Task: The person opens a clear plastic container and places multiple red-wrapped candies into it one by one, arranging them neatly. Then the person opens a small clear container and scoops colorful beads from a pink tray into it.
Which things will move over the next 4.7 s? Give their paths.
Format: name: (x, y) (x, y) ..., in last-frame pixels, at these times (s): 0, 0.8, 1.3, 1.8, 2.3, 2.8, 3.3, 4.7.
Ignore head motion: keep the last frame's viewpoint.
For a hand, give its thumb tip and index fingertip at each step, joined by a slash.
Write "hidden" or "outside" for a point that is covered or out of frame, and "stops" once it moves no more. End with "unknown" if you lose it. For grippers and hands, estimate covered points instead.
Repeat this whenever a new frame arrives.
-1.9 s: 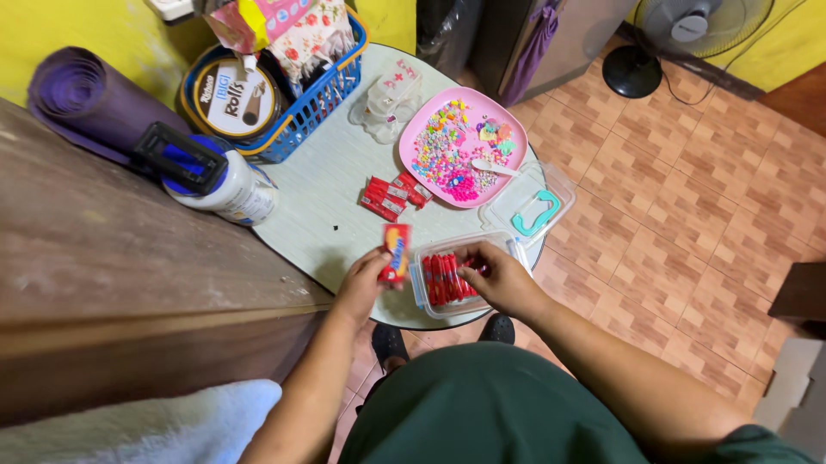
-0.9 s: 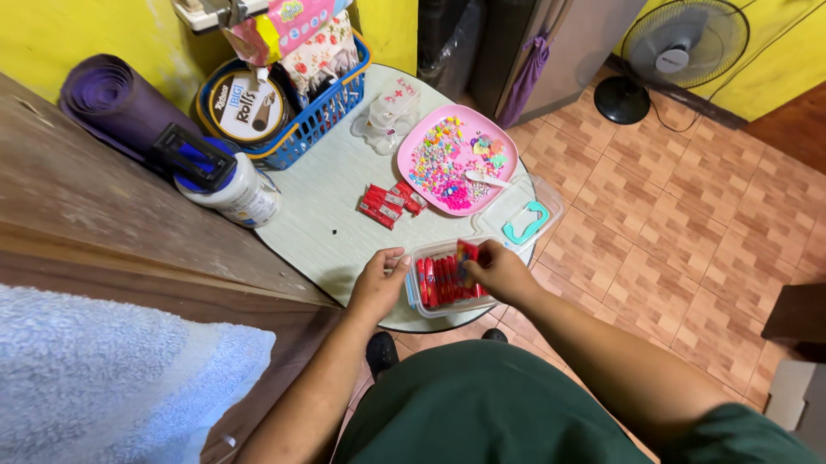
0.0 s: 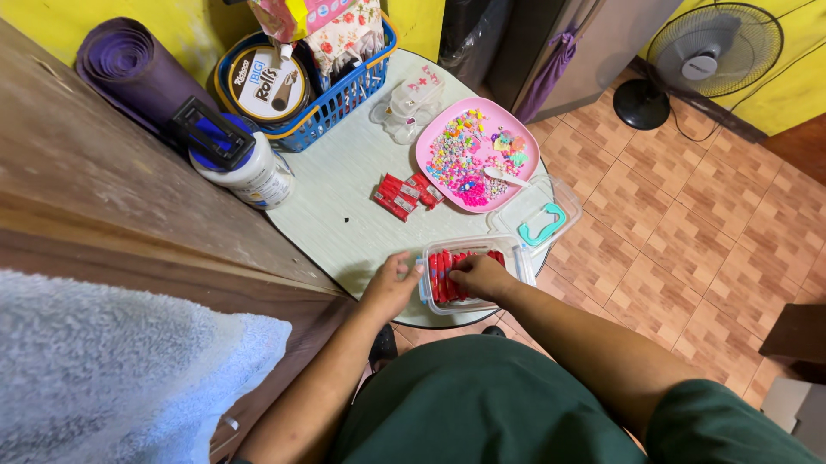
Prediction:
red snack packet: (425, 191) (428, 180) (425, 202) (406, 205) (455, 244) (479, 255) (487, 259) hidden
red snack packet: (399, 192) (412, 183) (417, 203) (423, 231) (433, 271) (405, 268) (393, 275) (526, 244)
red snack packet: (391, 204) hidden hidden hidden (415, 286) (394, 284) (382, 290) (407, 261)
left hand: (421, 267)/(405, 255) (429, 212)/(409, 164) (433, 221)/(410, 188) (400, 195)/(407, 193) (422, 233)/(454, 246) (389, 240)/(417, 245) (374, 247)/(405, 250) (384, 252)/(410, 251)
right hand: (453, 276)/(456, 275) (495, 265)/(491, 258) (498, 260)/(492, 255) (483, 243)/(475, 234) (463, 260)/(453, 234) (480, 262)/(480, 257) (462, 275)/(465, 270) (535, 244)/(522, 230)

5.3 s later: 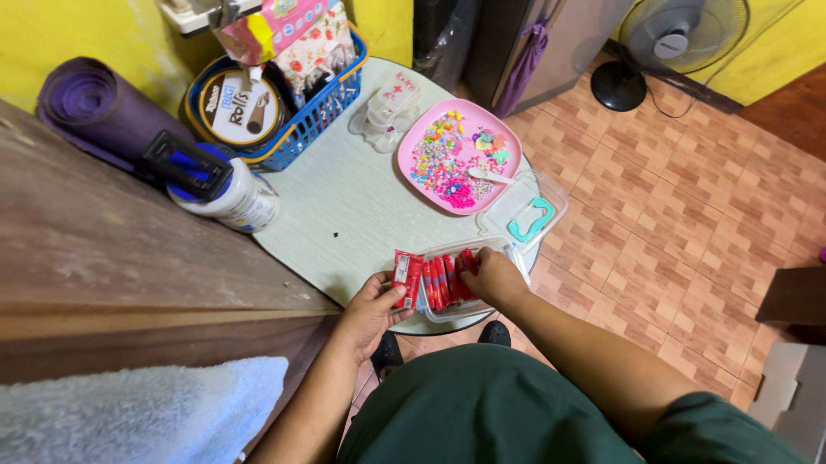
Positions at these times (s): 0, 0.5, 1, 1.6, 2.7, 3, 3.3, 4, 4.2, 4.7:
red snack packet: (467, 267) (484, 261) hidden hidden hidden hidden hidden hidden hidden hidden
red snack packet: (407, 280) (402, 282) (433, 272) (529, 260) (500, 271) (474, 271) (475, 271) hidden hidden hidden
clear plastic container with blue latches: (470, 278) (470, 278) (470, 278) (470, 278) (470, 278) (470, 278) (470, 278) (470, 278) (477, 278) (488, 278)
left hand: (401, 286)/(401, 276) (397, 290)/(395, 280) (435, 293)/(420, 271) (474, 285)/(465, 265) (465, 294)/(469, 291) (454, 296)/(457, 289) (454, 298)/(466, 276) (456, 295)/(471, 277) (462, 290)/(475, 266) (499, 286)/(506, 258)
right hand: (467, 275)/(477, 264) (471, 275)/(467, 271) (472, 266)/(469, 265) (540, 269)/(531, 270) (501, 288)/(506, 269) (466, 283)/(474, 275) (477, 278)/(473, 272) (486, 271)/(480, 259) (512, 251)/(506, 240) (544, 227)/(542, 239)

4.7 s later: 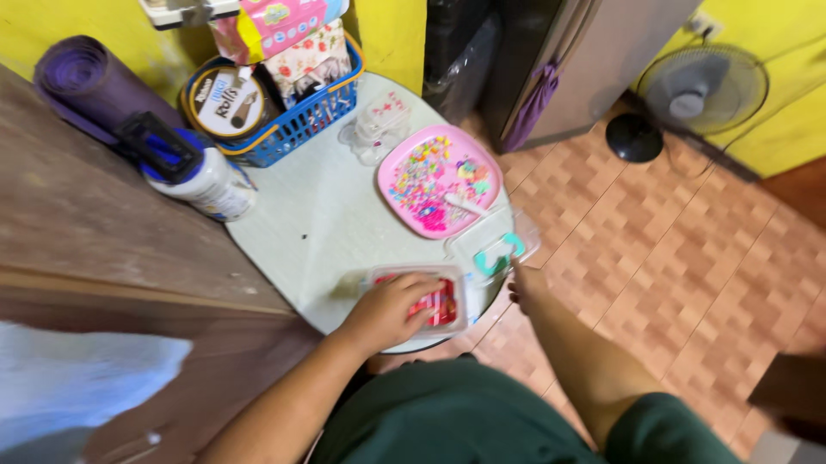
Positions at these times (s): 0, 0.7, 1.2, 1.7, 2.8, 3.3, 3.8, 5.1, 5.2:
clear plastic container with blue latches: (418, 302) (420, 301) (393, 303) (398, 308) (402, 305) (403, 304) (401, 306) (485, 149) (493, 146)
clear lid with teal handle: (493, 246) (559, 283) (409, 290) (403, 301) (404, 300) (405, 299) (402, 302) outside outside
left hand: (428, 312)/(440, 283) (405, 290)/(405, 281) (371, 304)/(368, 285) (371, 305)/(360, 291) (369, 295)/(355, 281) (367, 295)/(362, 290) (373, 294)/(353, 274) (307, 27)/outside (314, 27)/outside
right hand: (512, 257)/(511, 269) (568, 311)/(579, 307) (463, 302)/(477, 295) (450, 319)/(480, 306) (465, 294)/(467, 286) (464, 295)/(465, 292) (462, 293)/(467, 290) (749, 86)/(663, 45) (749, 76)/(665, 36)

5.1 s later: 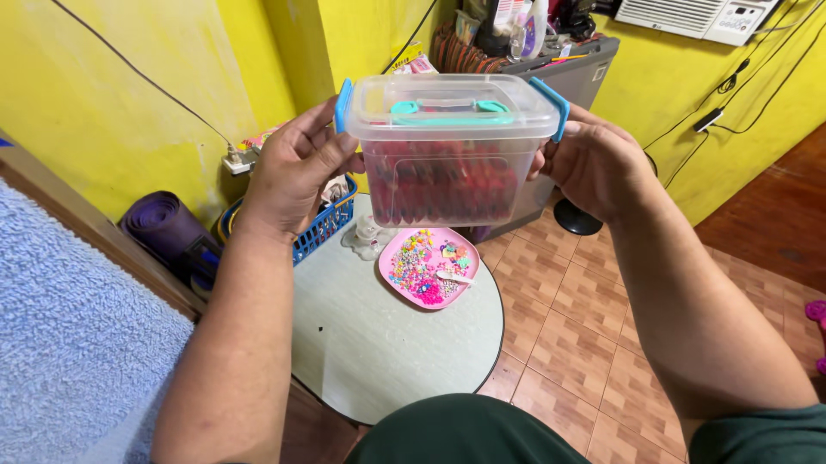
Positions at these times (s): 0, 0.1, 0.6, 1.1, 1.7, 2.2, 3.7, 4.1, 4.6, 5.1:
clear plastic container with blue latches: (449, 168) (453, 168) (447, 182) (405, 322) (348, 316) (303, 265) stops
clear lid with teal handle: (450, 106) (454, 105) (447, 145) (404, 318) (346, 312) (304, 263) stops
left hand: (351, 135)/(357, 93) (353, 135)/(357, 97) (345, 176)/(352, 135) (372, 333)/(361, 321) (323, 341)/(311, 338) (378, 316)/(364, 305) (401, 309)/(374, 275) (409, 292)/(379, 265) (393, 225)/(367, 186) (382, 223)/(371, 189)
right hand: (570, 127)/(529, 118) (572, 123)/(531, 115) (545, 158)/(518, 127) (443, 308)/(448, 294) (390, 299)/(398, 292) (393, 313)/(393, 302) (438, 340)/(434, 312) (433, 332)/(431, 303) (430, 264)/(425, 251) (411, 218)/(410, 218)

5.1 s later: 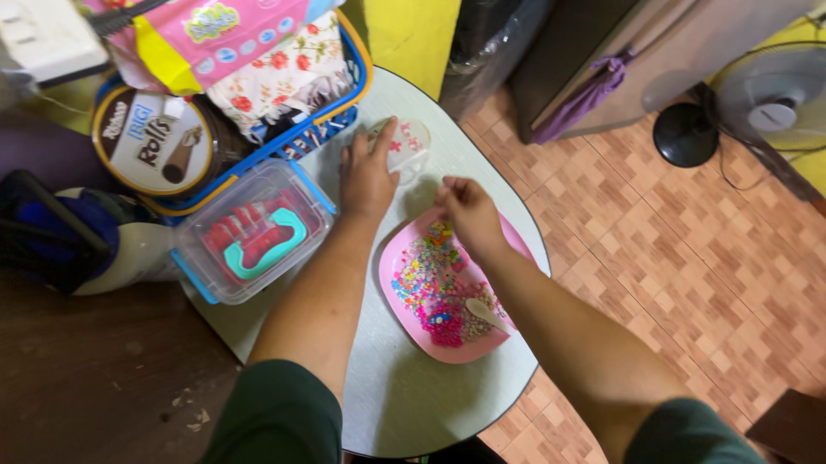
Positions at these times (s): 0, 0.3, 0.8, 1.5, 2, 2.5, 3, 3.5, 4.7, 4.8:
small clear box with red cross: (405, 142) (402, 152) (390, 240) (353, 251) (354, 251) (395, 290) (401, 368) (331, 359) (303, 348) (296, 355)
clear rectangular box with stickers: hidden hidden hidden hidden hidden (400, 281) (419, 365) (397, 372) (359, 359) (361, 356)
round whitish plastic container: hidden (409, 129) (403, 140) (444, 196) (434, 178) (427, 178) stops
left hand: (396, 177)/(394, 117) (393, 190)/(379, 128) (383, 270)/(366, 220) (369, 278)/(329, 240) (367, 276)/(330, 241) (395, 319)/(373, 272) (402, 394)/(402, 343) (341, 385)/(317, 342) (330, 355)/(291, 316) (336, 341)/(299, 302)
right hand: (444, 190)/(444, 183) (419, 149)/(429, 149) (423, 149)/(425, 150) (465, 204)/(469, 206) (457, 185)/(459, 187) (450, 255)/(446, 261) (437, 344)/(422, 329) (437, 374)/(435, 355) (383, 380)/(390, 371) (386, 376)/(392, 367)

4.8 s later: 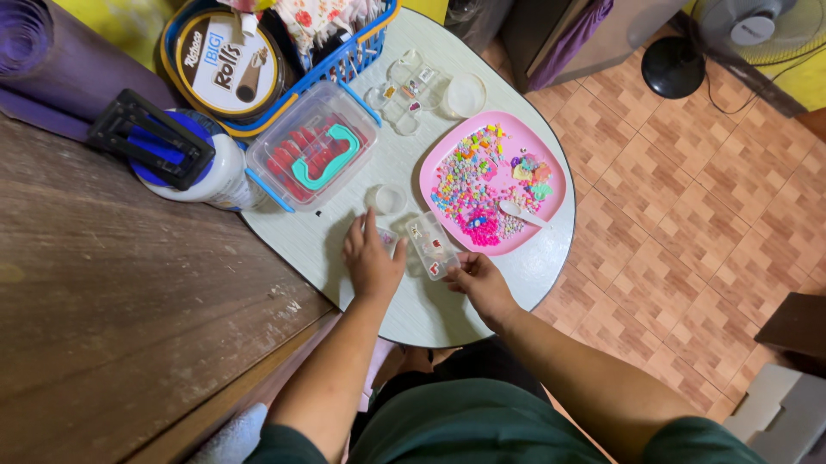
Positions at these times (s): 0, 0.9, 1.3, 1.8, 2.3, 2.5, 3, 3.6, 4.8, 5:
clear rectangular box with stickers: (432, 245) (394, 203) stops
small round clear container: (385, 200) (393, 246) (418, 261) (458, 281) (466, 280) (462, 284) (454, 294) (460, 293) (449, 284) (450, 285)
left hand: (403, 243)/(369, 208) (410, 255)/(384, 218) (437, 276)/(418, 233) (475, 311)/(464, 257) (463, 306)/(468, 272) (456, 304)/(460, 277) (444, 311)/(448, 264) (467, 314)/(464, 272) (449, 275)/(448, 267) (447, 274)/(448, 268)
right hand: (452, 267)/(453, 262) (418, 230)/(421, 222) (434, 282)/(431, 246) (456, 304)/(461, 269) (455, 302)/(459, 265) (451, 307)/(451, 273) (448, 317)/(453, 280) (451, 315)/(464, 271) (451, 306)/(458, 260) (449, 312)/(460, 260)

